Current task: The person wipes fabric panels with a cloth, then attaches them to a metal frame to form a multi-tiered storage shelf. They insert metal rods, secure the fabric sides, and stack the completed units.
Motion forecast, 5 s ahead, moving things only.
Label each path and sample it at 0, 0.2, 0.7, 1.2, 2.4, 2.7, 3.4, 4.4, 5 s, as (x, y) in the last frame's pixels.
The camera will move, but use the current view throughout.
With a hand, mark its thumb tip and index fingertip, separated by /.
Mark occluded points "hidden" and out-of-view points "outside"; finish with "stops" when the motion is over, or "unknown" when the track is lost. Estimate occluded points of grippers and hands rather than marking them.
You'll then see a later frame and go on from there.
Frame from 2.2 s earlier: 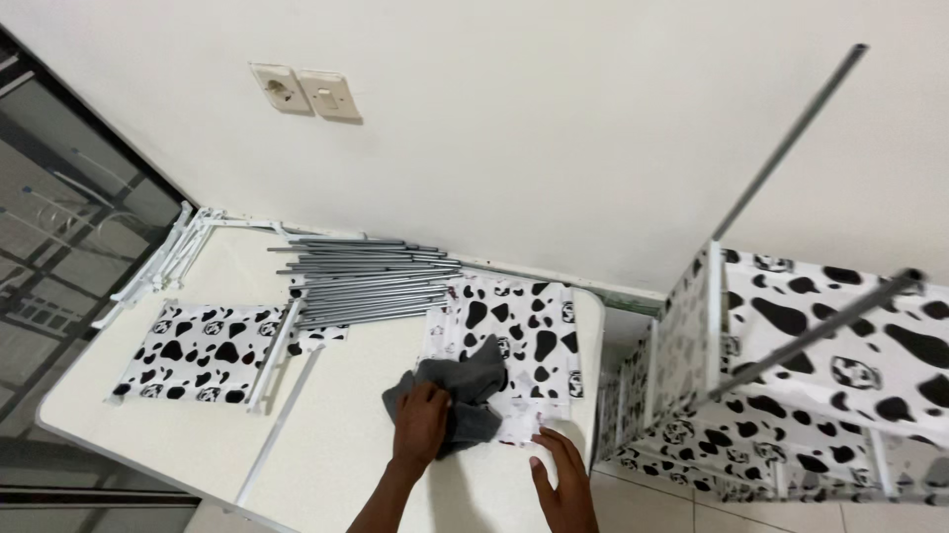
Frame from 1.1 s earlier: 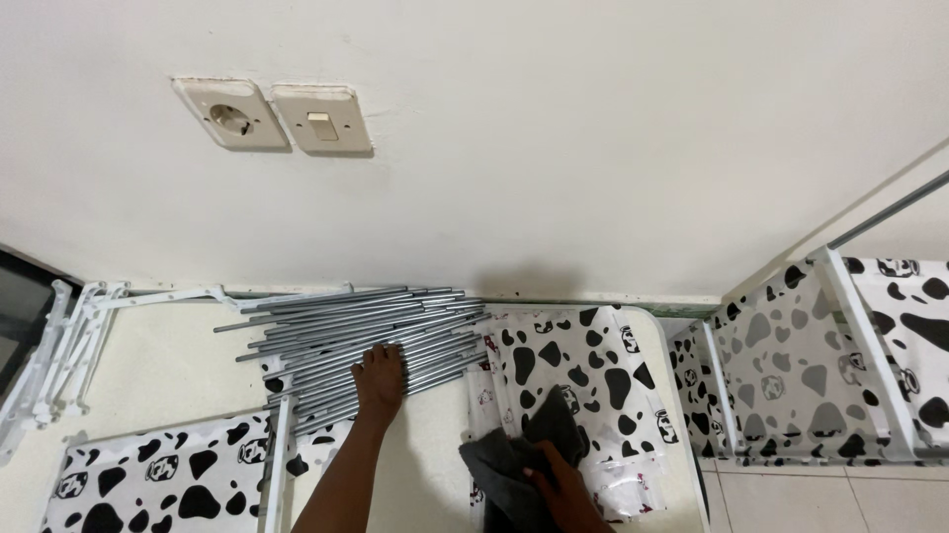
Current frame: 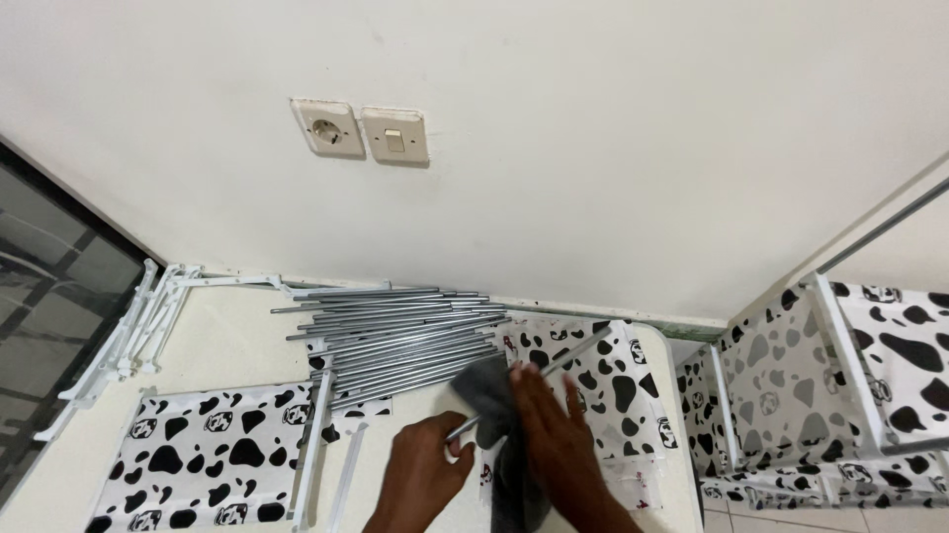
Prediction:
dark gray cloth: (507, 429) (521, 439) (555, 507) outside (623, 522) (633, 503) outside outside (628, 515)
gray metal rod: (534, 378) (554, 381) (595, 412) (588, 447) (602, 430) (581, 431) (662, 455) (657, 424) (612, 440)
left hand: (463, 455)/(458, 442) (483, 462)/(482, 454) (518, 512)/(514, 516) (505, 519)/(505, 490) (488, 489)/(483, 491) (462, 499)/(463, 500) (538, 497)/(533, 492) (545, 503)/(535, 499) (529, 491)/(528, 476)
right hand: (538, 421)/(521, 372) (548, 428)/(536, 379) (536, 491)/(528, 447) (596, 448)/(568, 409) (616, 420)/(606, 365) (629, 407)/(620, 356) (568, 472)/(539, 450) (562, 480)/(547, 461) (614, 429)/(595, 409)

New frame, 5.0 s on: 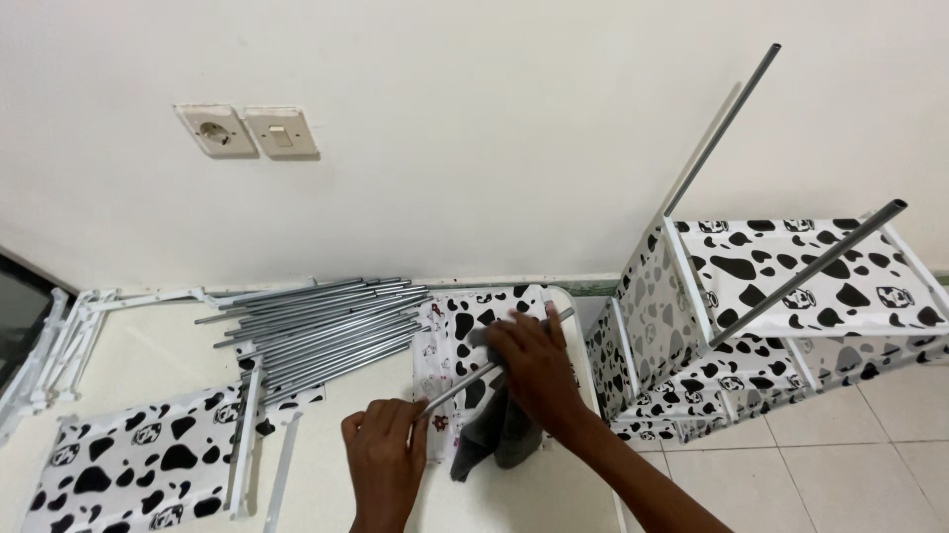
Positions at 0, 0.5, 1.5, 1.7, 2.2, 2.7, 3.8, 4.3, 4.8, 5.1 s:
dark gray cloth: (501, 415) (514, 417) hidden hidden hidden hidden (599, 339) (548, 412) (499, 432) (565, 445)
gray metal rod: (492, 364) (388, 369) outside outside outside outside outside (878, 202) stops
cow-print fabric panel: (497, 333) (497, 333) (497, 333) (497, 333) (497, 333) (497, 333) (497, 333) (497, 333) (504, 349) (488, 374)
left hand: (427, 415)/(425, 403) (344, 398)/(333, 397) (840, 327)/(827, 304) (857, 293)/(847, 263) (849, 296)/(844, 265) (851, 304)/(851, 269) (868, 322)/(877, 299) (512, 385)/(510, 377) (468, 402)/(447, 391) (432, 416)/(429, 410)
right hand: (496, 357)/(477, 342) (538, 367)/(529, 328) outside outside (921, 177)/(920, 191) (901, 183)/(911, 196) (909, 183)/(905, 188) (731, 360)/(752, 315) (505, 439)/(503, 414) (605, 384)/(596, 387)

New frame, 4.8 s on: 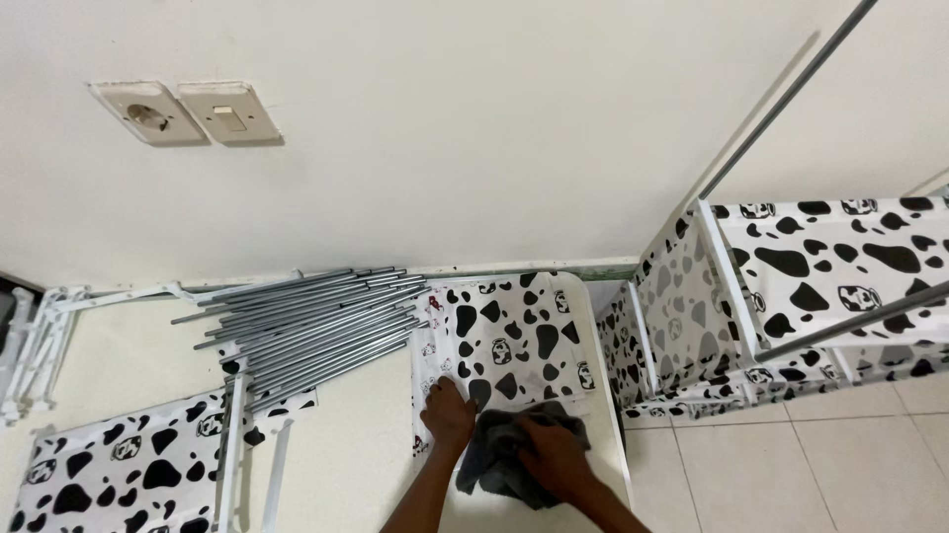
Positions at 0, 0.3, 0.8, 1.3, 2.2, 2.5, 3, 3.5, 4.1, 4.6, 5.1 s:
dark gray cloth: (512, 452) (591, 479) (513, 465) (533, 452) (497, 417) (529, 431) (530, 456) (563, 478) (533, 501) (577, 482) (594, 460)
cow-print fabric panel: (512, 343) (484, 375) (454, 407) (454, 406) (443, 399) (451, 405) (461, 402) (467, 410) (467, 408) (398, 405) (495, 400)
left hand: (474, 401)/(451, 389) (436, 417)/(433, 410) (429, 486)/(418, 489) (436, 488)/(424, 489) (433, 486)/(422, 491) (430, 486)/(422, 492) (429, 483)/(421, 492) (430, 479)/(421, 483) (420, 480)/(420, 478) (380, 458)/(367, 457) (489, 475)/(499, 465)
right hand: (516, 449)/(513, 420) (630, 400)/(619, 400) (460, 474)/(440, 433) (466, 443)/(477, 409) (438, 397)/(436, 360) (488, 378)/(503, 344) (488, 461)/(478, 418) (511, 469)/(513, 429) (459, 501)/(445, 470) (552, 427)/(562, 409) (589, 431)/(605, 403)

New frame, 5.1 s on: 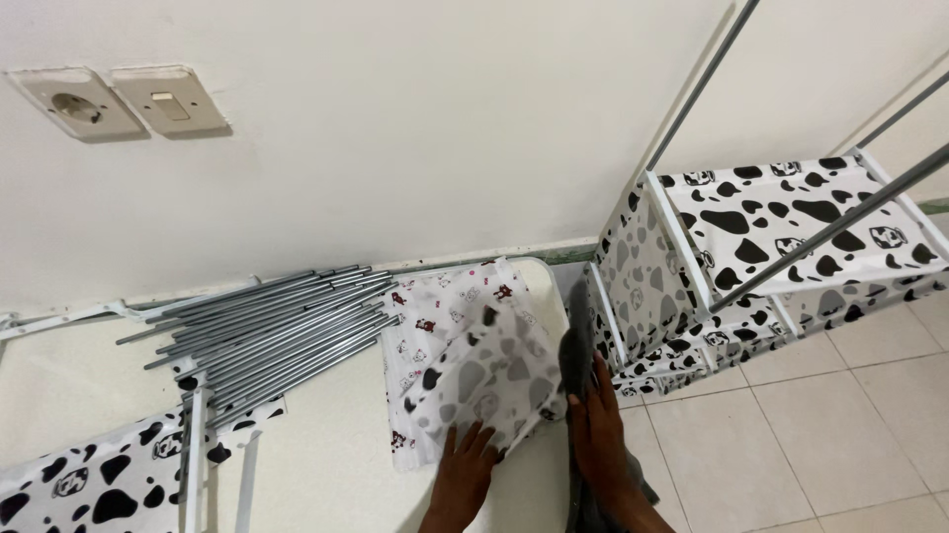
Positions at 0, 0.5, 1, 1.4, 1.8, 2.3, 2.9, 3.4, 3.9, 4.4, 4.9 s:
dark gray cloth: (586, 422) (555, 445) (588, 439) (585, 439) (554, 467) (569, 436) (552, 425) (559, 401) (534, 401) (540, 411) (579, 413)
cow-print fabric panel: (482, 378) (496, 385) (491, 391) (484, 398) (491, 393) (486, 399) (471, 407) (473, 404) (485, 396) (488, 387) (500, 395)
left hand: (484, 461)/(493, 449) (478, 473)/(468, 444) (477, 475)/(470, 452) (477, 475)/(470, 449) (477, 478)/(440, 420) (481, 481)/(456, 422) (481, 486)/(453, 423) (477, 488)/(454, 424) (479, 485)/(454, 426) (482, 483)/(455, 418) (471, 458)/(451, 423)
right hand: (578, 400)/(590, 371) (508, 458)/(479, 422) (530, 436)/(527, 399) (518, 432)/(522, 398) (486, 483)/(468, 465) (523, 411)/(519, 378) (506, 366)/(484, 335) (510, 356)/(496, 322) (454, 395)/(427, 382) (474, 405)/(450, 386) (531, 412)/(517, 396)

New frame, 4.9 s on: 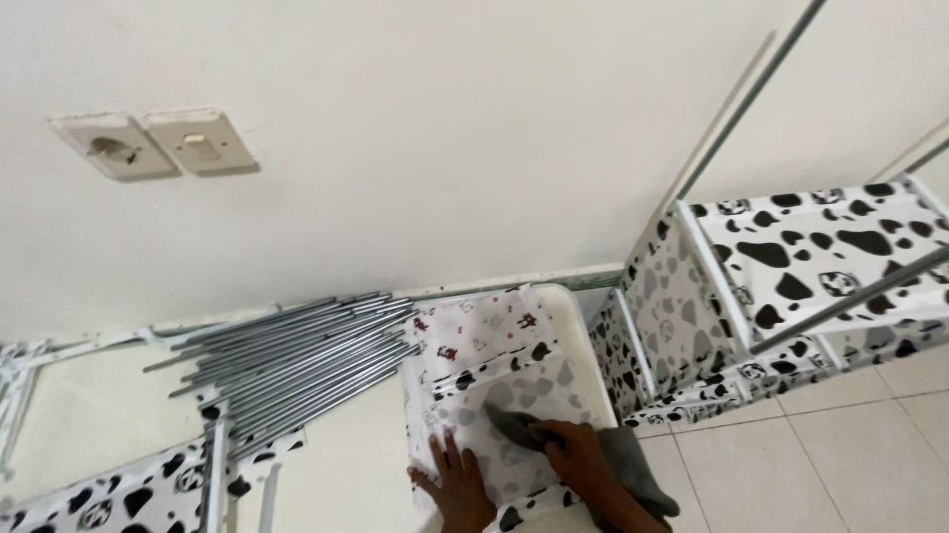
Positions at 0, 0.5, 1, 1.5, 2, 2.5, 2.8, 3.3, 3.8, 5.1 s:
dark gray cloth: (601, 452) (587, 458) (544, 430) (587, 415) (587, 415) (587, 415) (587, 415) (587, 415) (587, 415) hidden
cow-print fabric panel: (516, 426) (515, 407) (494, 294) outside outside outside outside outside outside outside
left hand: (486, 493)/(466, 455) (463, 394)/(461, 364) (455, 302)/(443, 292) (739, 21)/(704, 44) outside/(793, 5) outside outside outside outside outside
right hand: (550, 447)/(535, 429) (552, 452)/(541, 433) (534, 435)/(532, 420) (870, 37)/outside (806, 4)/outside outside outside outside outside outside

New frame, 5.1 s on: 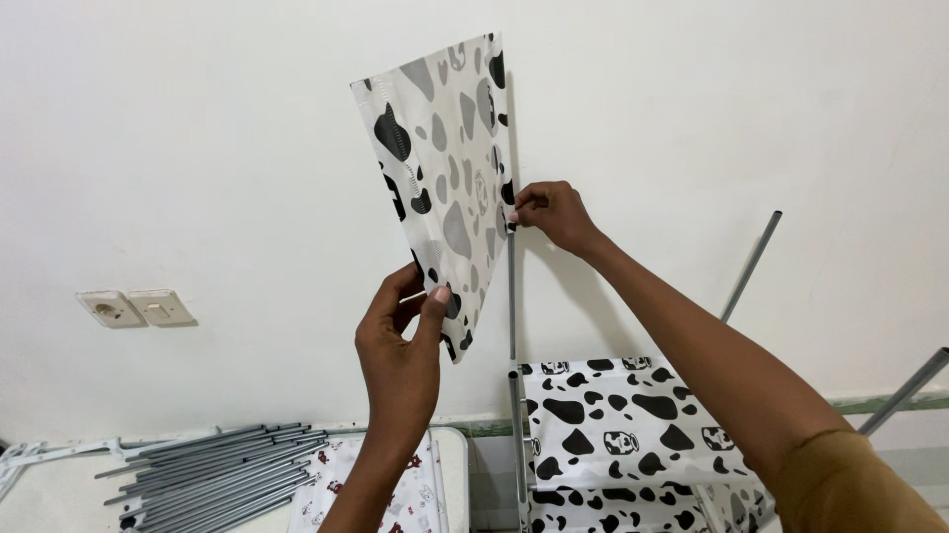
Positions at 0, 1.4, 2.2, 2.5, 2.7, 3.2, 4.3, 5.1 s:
cow-print fabric panel: (442, 185) (486, 178) (489, 182) (489, 178) (493, 180) (501, 193) (533, 317) (541, 388)
left hand: (443, 291)/(428, 266) (510, 284)/(496, 283) (527, 373)/(518, 349) (527, 372)/(519, 351) (528, 371)/(520, 350) (530, 371)/(517, 357) (542, 438)/(516, 436) (476, 519)/(457, 504)
right hand: (512, 217)/(516, 211) (512, 328)/(517, 312) (512, 338)/(528, 339) (515, 336)/(532, 337) (515, 336)/(527, 337) (518, 344)/(533, 341) (526, 298)/(522, 278) (591, 311)/(597, 304)

